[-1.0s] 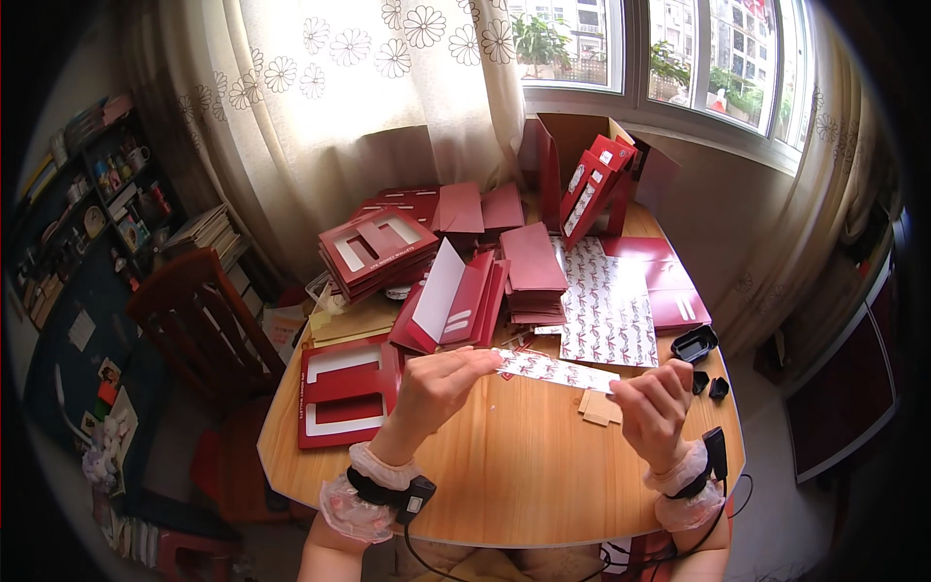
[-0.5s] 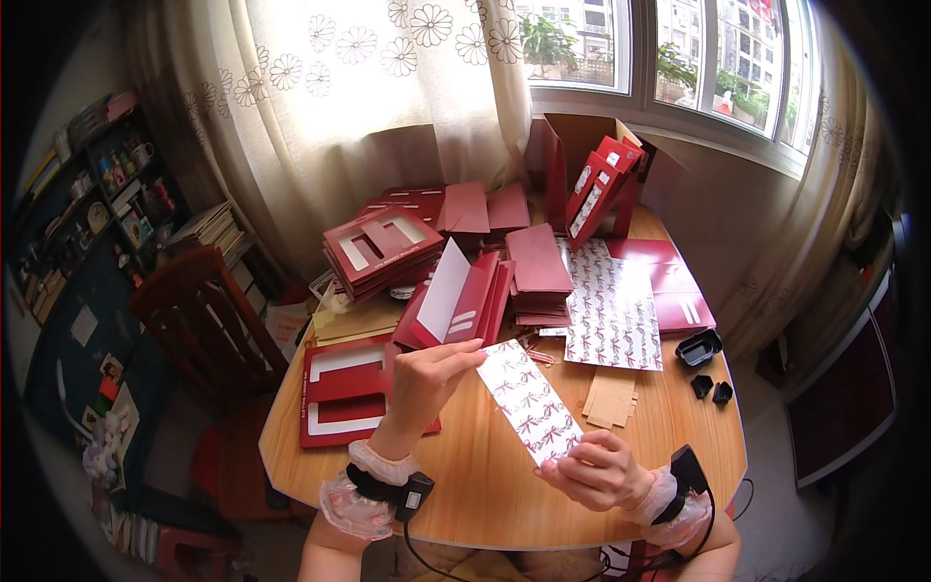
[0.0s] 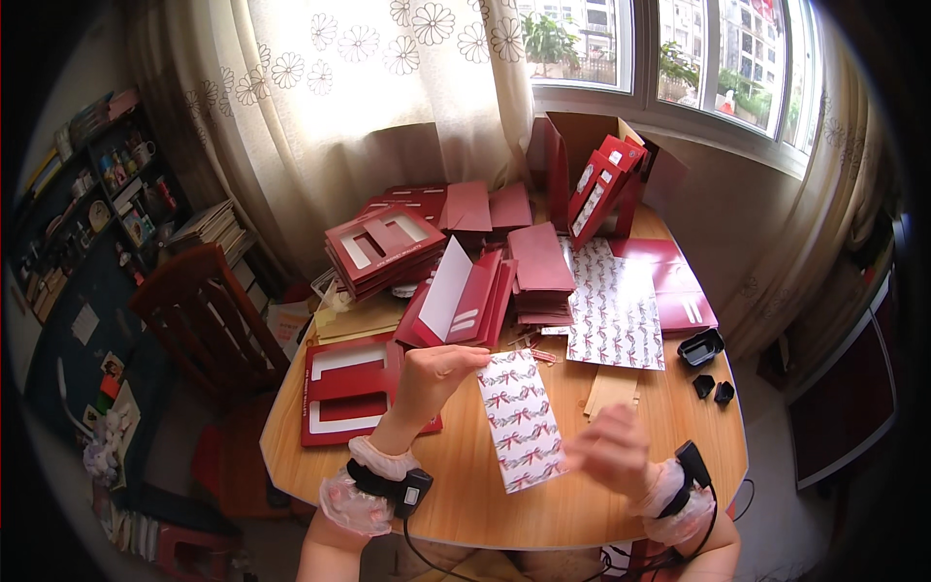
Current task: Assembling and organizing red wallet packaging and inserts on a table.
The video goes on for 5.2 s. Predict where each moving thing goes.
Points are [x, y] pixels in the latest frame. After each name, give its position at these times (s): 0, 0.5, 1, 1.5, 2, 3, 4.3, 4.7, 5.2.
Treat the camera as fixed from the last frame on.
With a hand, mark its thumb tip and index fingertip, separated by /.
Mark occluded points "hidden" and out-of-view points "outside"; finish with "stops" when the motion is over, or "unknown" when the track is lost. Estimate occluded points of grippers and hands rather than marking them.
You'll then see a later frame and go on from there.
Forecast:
folded bow-patterned paper: [519, 419] [531, 439] [497, 439] stops
bow-patterned wrapping paper sheet: [615, 310] [615, 310] [615, 310] [614, 304] [611, 293] [555, 350] [568, 341] [566, 350] [554, 368]
left hand: [480, 363]/[485, 355] [499, 377]/[509, 375] [541, 425]/[561, 408] [542, 429]/[553, 413] [541, 427]/[551, 416] [534, 406]/[539, 381] [520, 394]/[525, 363] [534, 398]/[543, 372] [544, 415]/[560, 400]
right hand: [565, 446]/[566, 443] [560, 416]/[581, 403] [545, 421]/[557, 417] [620, 368]/[623, 349] [648, 346]/[644, 340] [592, 415]/[599, 353] [621, 399]/[622, 382] [618, 401]/[608, 394] [586, 416]/[576, 400]

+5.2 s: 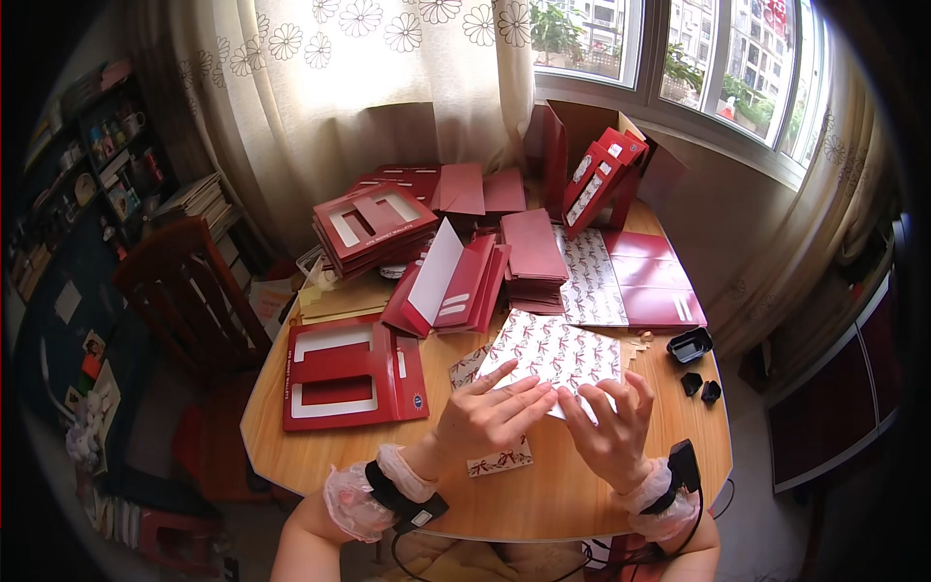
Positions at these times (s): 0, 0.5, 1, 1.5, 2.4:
bow-patterned wrapping paper sheet: [553, 362] [558, 355] [556, 340] [554, 353] [548, 360]
left hand: [535, 407]/[552, 393] [502, 382]/[520, 366] [481, 335]/[468, 305] [520, 383]/[518, 327] [531, 393]/[531, 363]
right hand: [576, 410]/[569, 394] [605, 388]/[601, 374] [617, 384]/[611, 370] [587, 399]/[608, 338] [581, 402]/[589, 364]

